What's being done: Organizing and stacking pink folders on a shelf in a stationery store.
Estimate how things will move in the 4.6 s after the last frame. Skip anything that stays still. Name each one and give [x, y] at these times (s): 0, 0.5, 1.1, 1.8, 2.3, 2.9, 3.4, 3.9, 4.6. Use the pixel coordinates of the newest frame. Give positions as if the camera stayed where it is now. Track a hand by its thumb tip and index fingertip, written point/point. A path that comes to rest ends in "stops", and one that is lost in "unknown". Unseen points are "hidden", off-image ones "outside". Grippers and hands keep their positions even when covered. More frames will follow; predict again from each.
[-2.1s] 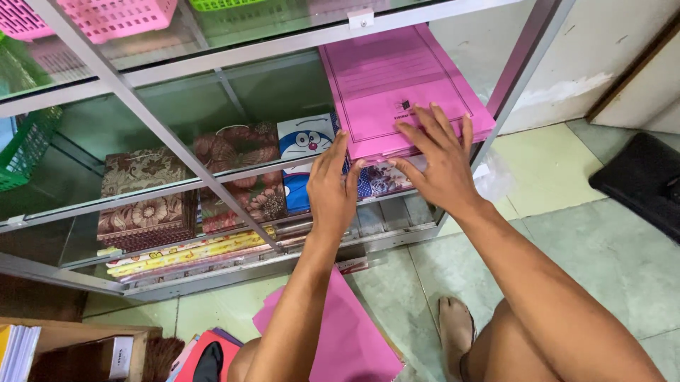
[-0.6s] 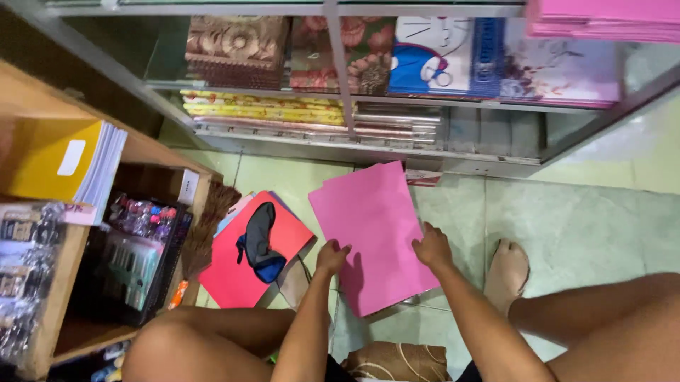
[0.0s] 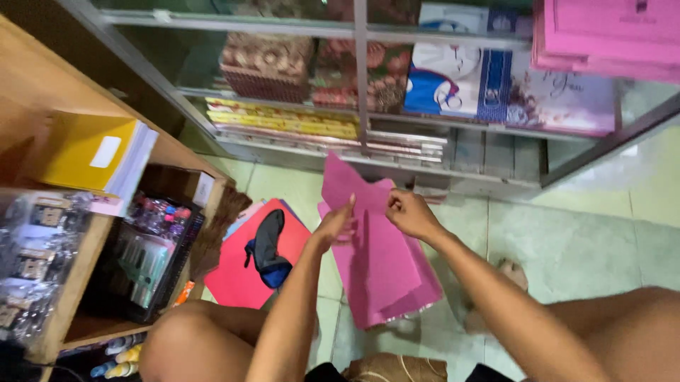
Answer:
pink paper folder: [372, 228] [381, 152] [367, 131] [390, 170] [348, 150] [380, 147] [381, 145] [392, 160] [389, 163]
left hand: [352, 197]/[351, 208] [321, 163]/[334, 165] [349, 145]/[284, 119] [340, 149]/[346, 147] [233, 139]/[238, 137] [257, 134]/[205, 104] [351, 152]/[335, 95] [334, 119]/[335, 116] [341, 134]/[353, 136]
right hand: [386, 209]/[390, 208] [440, 143]/[462, 105] [432, 134]/[427, 145] [449, 129]/[442, 132] [491, 118]/[485, 125] [480, 116]/[473, 114] [462, 122]/[453, 121] [474, 114]/[466, 112] [467, 115]/[461, 112]

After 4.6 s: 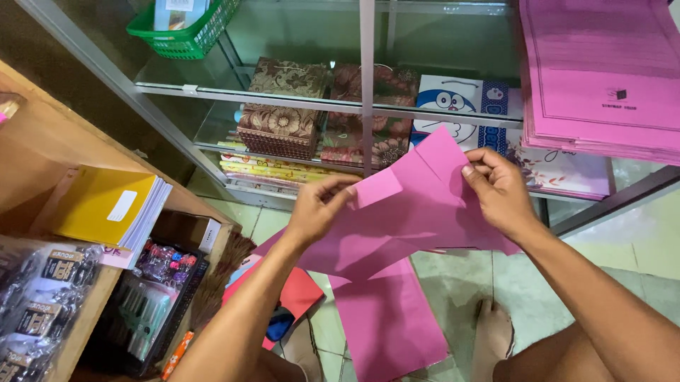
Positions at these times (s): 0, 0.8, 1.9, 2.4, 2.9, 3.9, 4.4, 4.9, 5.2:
pink paper folder: [395, 215] [380, 227] [366, 223] [403, 234] [410, 226] [384, 218] [379, 219] [406, 216] [402, 217]
left hand: [349, 186]/[359, 187] [363, 206]/[364, 200] [283, 166]/[286, 162] [384, 208]/[373, 153] [344, 183]/[347, 173] [314, 187]/[319, 178] [315, 189]/[320, 180] [321, 190]/[332, 174] [329, 196]/[332, 188]
right hand: [464, 168]/[459, 165] [428, 201]/[435, 144] [476, 190]/[465, 183] [432, 190]/[425, 192] [433, 207]/[437, 160] [447, 166]/[440, 171] [431, 189]/[420, 180] [435, 183]/[432, 178] [433, 195]/[430, 180]

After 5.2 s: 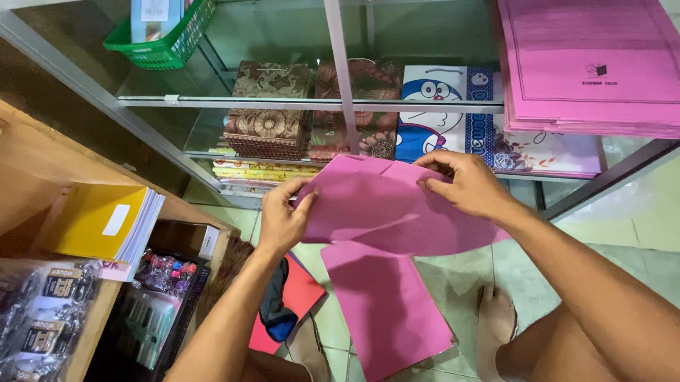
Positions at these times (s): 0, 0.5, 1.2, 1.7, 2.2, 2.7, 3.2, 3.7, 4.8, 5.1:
pink paper folder: [391, 207] [377, 183] [393, 209] [391, 219] [383, 221] [406, 191] [378, 218] [371, 235] [396, 136] [414, 151]
left hand: [316, 192]/[319, 183] [277, 175]/[279, 168] [360, 226]/[370, 202] [371, 227]/[374, 206] [366, 224]/[371, 222] [333, 218]/[322, 219] [340, 223]/[345, 215] [352, 231]/[352, 223] [344, 196]/[348, 182] [353, 193]/[359, 183]
right hand: [420, 182]/[416, 167] [463, 186]/[455, 170] [418, 193]/[429, 153] [409, 183]/[408, 166] [407, 218]/[398, 188] [459, 158]/[457, 152] [405, 210]/[403, 169] [389, 231]/[389, 217] [474, 138]/[482, 135] [480, 164]/[498, 136]

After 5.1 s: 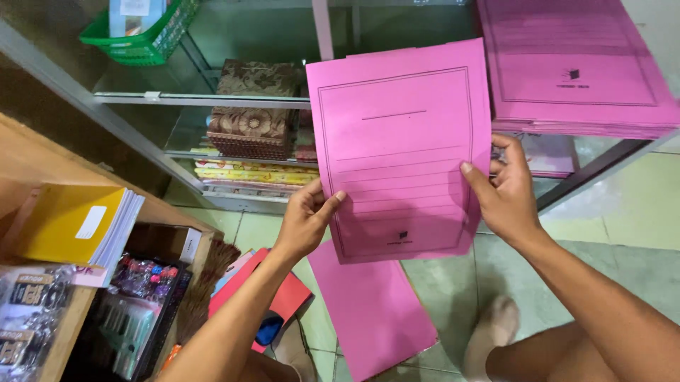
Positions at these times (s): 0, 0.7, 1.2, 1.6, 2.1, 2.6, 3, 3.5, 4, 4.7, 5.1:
pink paper folder: [402, 154] [517, 112] [570, 53] [578, 52] [574, 50] [541, 84] stops
pink paper folder: [374, 313] [374, 313] [374, 313] [374, 313] [374, 313] [374, 313] [374, 313] [374, 313] [363, 278] [369, 279] [369, 280]
left hand: [341, 195]/[347, 184] [454, 126]/[452, 114] [508, 121]/[476, 72] [499, 128]/[492, 90] [492, 123]/[480, 91] [477, 134]/[465, 96] [346, 226]/[337, 220] [343, 294]/[336, 299] [343, 290]/[328, 286] [355, 294]/[341, 296] [356, 294]/[341, 296]
right hand: [465, 167]/[481, 140] [588, 168]/[644, 126] [557, 144]/[560, 112] [548, 130]/[565, 98] [569, 132]/[581, 106] [562, 143]/[583, 109] [410, 250]/[404, 235] [395, 305]/[400, 281] [390, 297]/[394, 283] [393, 299]/[406, 274] [409, 289]/[421, 274]

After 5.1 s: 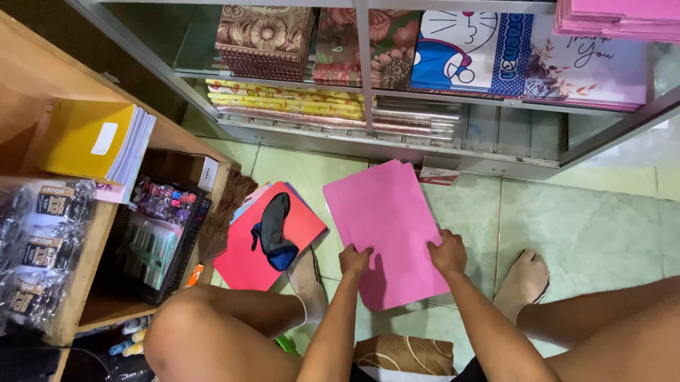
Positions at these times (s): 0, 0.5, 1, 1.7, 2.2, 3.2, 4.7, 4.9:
pink paper folder: [387, 233] [385, 230] [357, 200] [402, 155] [419, 148] [386, 143] [393, 140] [399, 143]
left hand: [372, 246]/[356, 247] [366, 241]/[353, 243] [331, 168]/[338, 173] [344, 140]/[334, 121] [444, 205]/[397, 135] [253, 132]/[260, 131] [353, 118]/[328, 63] [367, 124]/[335, 58]
right hand: [429, 244]/[443, 230] [431, 224]/[431, 220] [359, 235]/[355, 210] [477, 159]/[463, 150] [440, 177]/[425, 168] [543, 114]/[532, 106] [480, 105]/[475, 95] [490, 95]/[488, 88]

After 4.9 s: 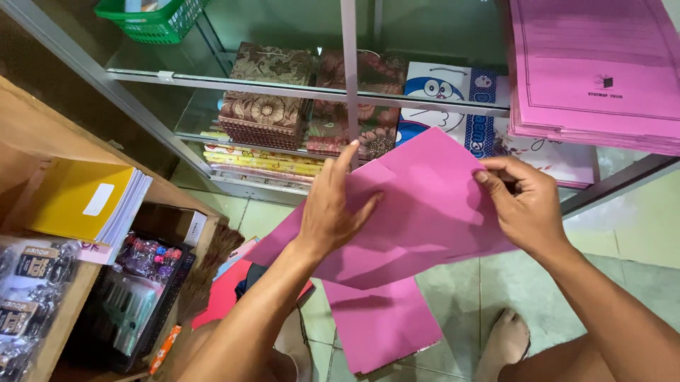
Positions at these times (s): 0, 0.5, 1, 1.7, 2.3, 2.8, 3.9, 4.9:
pink paper folder: [402, 212] [401, 209] [407, 213] [408, 227] [398, 245] [395, 238] [418, 210] [409, 193]
left hand: [373, 193]/[350, 141] [337, 165]/[346, 162] [354, 180]/[368, 176] [390, 225]/[397, 207] [396, 207]/[391, 173] [331, 174]/[335, 171] [240, 161]/[270, 162] [329, 187]/[330, 188]
right hand: [477, 175]/[475, 168] [480, 172]/[481, 164] [480, 173]/[481, 164] [437, 200]/[462, 142] [441, 207]/[428, 193] [491, 204]/[476, 194] [511, 185]/[496, 178] [464, 195]/[466, 153]

